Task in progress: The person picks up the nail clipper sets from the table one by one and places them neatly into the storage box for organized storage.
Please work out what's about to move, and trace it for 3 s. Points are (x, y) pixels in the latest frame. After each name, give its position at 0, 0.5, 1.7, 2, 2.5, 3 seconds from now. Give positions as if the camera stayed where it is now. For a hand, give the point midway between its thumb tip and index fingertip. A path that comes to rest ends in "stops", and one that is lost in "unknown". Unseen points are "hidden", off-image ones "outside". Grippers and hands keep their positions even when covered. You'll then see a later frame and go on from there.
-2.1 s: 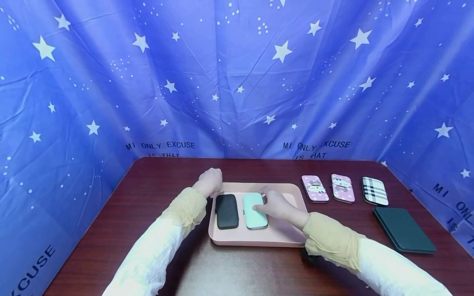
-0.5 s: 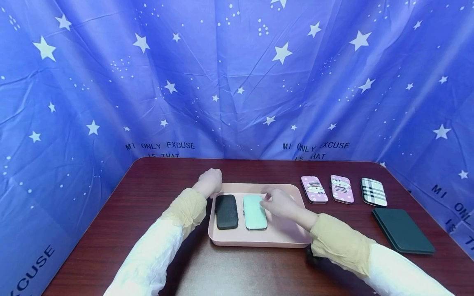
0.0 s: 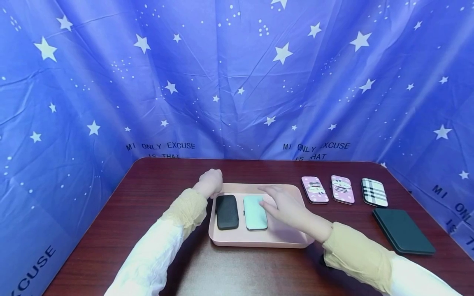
right hand: (265, 195) (273, 194) (333, 172) (355, 172) (383, 176) (401, 181)

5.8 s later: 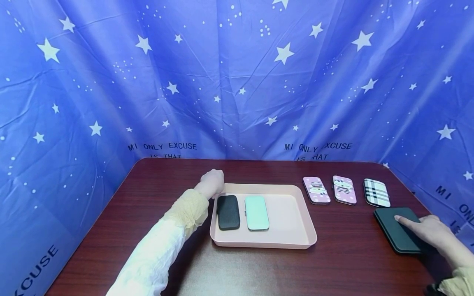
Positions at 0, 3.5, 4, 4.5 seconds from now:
large dark green nail clipper case: hidden hidden (337, 189) (319, 185)

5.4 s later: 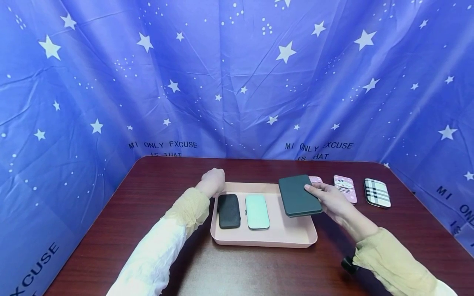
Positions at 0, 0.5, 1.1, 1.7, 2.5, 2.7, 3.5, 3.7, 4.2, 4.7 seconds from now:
large dark green nail clipper case: (300, 196) (294, 199) (289, 205) (286, 208) (287, 209) (286, 209) (286, 211) stops
right hand: (313, 187) (308, 189) (302, 193) (298, 195) (293, 200) (292, 200) (291, 204) stops

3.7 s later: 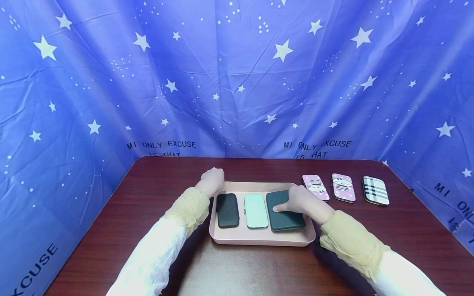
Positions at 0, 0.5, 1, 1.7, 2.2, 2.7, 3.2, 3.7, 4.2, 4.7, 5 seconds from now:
right hand: (289, 203) (289, 203) (290, 204) (293, 203) (295, 180) (303, 163) (307, 167) (310, 172) (317, 177) stops

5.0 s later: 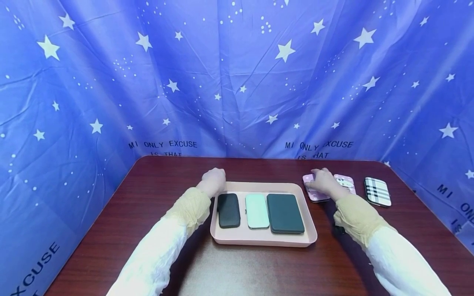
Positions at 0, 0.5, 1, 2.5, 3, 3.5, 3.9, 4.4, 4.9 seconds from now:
pink cartoon nail clipper case: (315, 189) (315, 189) (316, 189) (321, 186) (314, 182) (308, 179) (304, 176) (296, 176) (285, 176)
right hand: (317, 178) (319, 182) (322, 180) (329, 177) (322, 172) (316, 169) (311, 166) (303, 164) (292, 164)

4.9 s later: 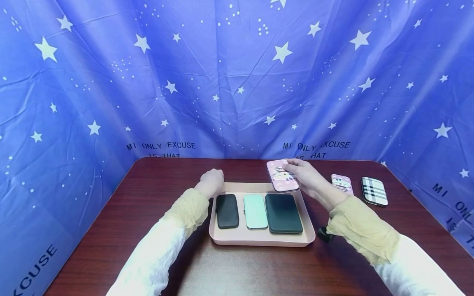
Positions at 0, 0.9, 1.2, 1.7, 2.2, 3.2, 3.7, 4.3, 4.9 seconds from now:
pink cartoon nail clipper case: (282, 175) (259, 180) (252, 183) (242, 193) (234, 201) (228, 207) stops
right hand: (290, 164) (267, 168) (260, 171) (249, 181) (241, 190) (234, 195) (233, 195) (235, 198) (237, 199)

